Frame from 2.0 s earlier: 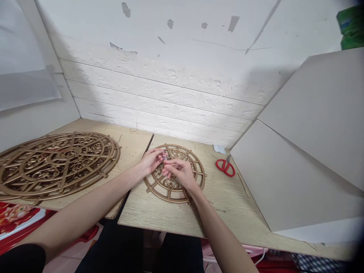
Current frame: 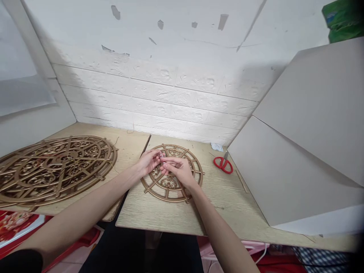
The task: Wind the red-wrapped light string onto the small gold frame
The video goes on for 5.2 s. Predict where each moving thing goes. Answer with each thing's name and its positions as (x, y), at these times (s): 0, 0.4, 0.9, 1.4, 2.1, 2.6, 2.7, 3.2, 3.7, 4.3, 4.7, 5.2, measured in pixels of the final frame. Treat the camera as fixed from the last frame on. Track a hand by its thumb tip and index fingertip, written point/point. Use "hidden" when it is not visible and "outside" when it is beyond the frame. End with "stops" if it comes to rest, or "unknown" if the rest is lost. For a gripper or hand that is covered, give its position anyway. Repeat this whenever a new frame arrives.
left hand: (161, 152)/(162, 151) (161, 152)/(161, 151) (161, 151)/(161, 151) (160, 151)/(160, 152) (153, 143)/(150, 143) (154, 144)/(151, 144) (154, 144)/(151, 144) (154, 145)/(152, 145) (154, 144)/(152, 144) (155, 145)/(153, 145) (153, 146)/(153, 146) (152, 142)/(148, 142)
right hand: (164, 166)/(160, 159) (164, 165)/(161, 159) (164, 165)/(161, 159) (167, 163)/(163, 158) (185, 154)/(188, 145) (182, 153)/(182, 151) (180, 153)/(178, 151) (176, 157)/(170, 158) (175, 156)/(170, 155) (177, 157)/(172, 157) (178, 155)/(176, 150) (174, 155)/(174, 155)

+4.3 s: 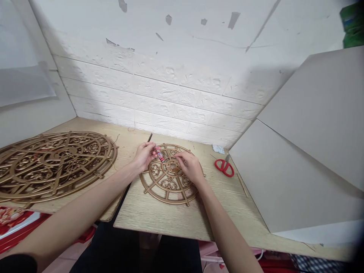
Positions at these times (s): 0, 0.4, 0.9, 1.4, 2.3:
left hand: (156, 145)/(154, 144) (155, 145)/(154, 145) (154, 142)/(150, 141) (152, 143)/(147, 142) (163, 147)/(160, 146)
right hand: (179, 158)/(174, 158) (180, 155)/(178, 151) (176, 156)/(176, 156) (177, 156)/(177, 154) (183, 151)/(181, 150)

